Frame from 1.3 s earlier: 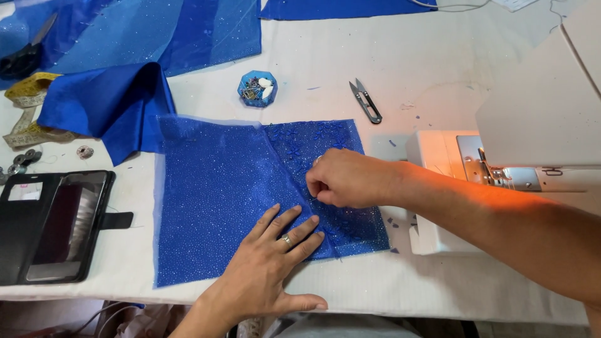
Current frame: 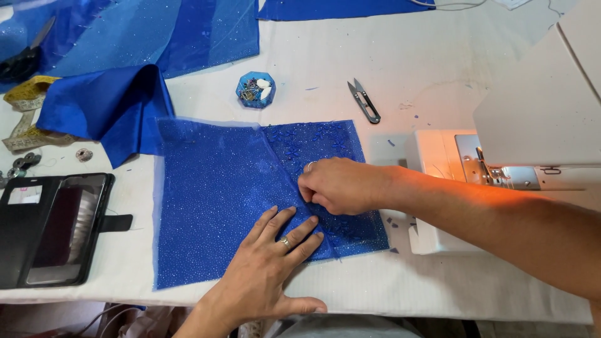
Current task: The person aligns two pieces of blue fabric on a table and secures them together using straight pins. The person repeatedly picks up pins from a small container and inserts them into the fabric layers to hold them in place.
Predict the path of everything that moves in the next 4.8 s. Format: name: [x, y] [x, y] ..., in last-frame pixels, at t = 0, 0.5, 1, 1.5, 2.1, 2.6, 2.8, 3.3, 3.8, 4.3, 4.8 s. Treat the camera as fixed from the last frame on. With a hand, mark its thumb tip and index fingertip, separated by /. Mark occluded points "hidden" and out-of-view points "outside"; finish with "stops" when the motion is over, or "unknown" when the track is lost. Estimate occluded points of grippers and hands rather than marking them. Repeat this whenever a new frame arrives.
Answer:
small blue pin container: [255, 90] [255, 90] [255, 90] [257, 93] [289, 85] stops
straight pin: hidden hidden hidden hidden hidden hidden hidden [322, 195] [321, 201] [326, 211] [330, 234]
left hand: [327, 311]/[322, 235] [325, 310]/[322, 233] [320, 308]/[320, 233] [324, 307]/[320, 232] [323, 309]/[319, 233] [324, 308]/[321, 233] [325, 306]/[322, 232] [339, 302]/[325, 228] [345, 318]/[332, 240] [360, 335]/[337, 259] outside/[344, 270]
right hand: [313, 199]/[310, 203] [323, 190]/[312, 187] [267, 83]/[261, 91] [266, 85]/[269, 91] [296, 78]/[297, 80] [307, 78]/[294, 78] [319, 109]/[304, 110] [328, 184]/[324, 191] [333, 195]/[329, 204] [335, 204]/[333, 212] [346, 221]/[342, 235]

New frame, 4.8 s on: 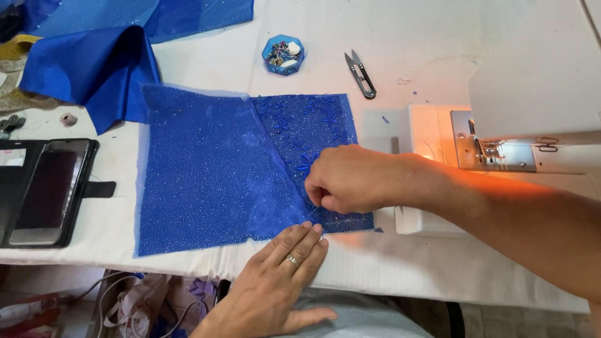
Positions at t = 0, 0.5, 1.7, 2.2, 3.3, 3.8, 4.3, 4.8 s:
left hand: [341, 317]/[324, 244] [317, 275]/[300, 197] [337, 298]/[318, 232] [338, 300]/[319, 232] [342, 295]/[317, 231] [341, 296]/[318, 232] [319, 251]/[306, 217] [304, 224]/[311, 210]

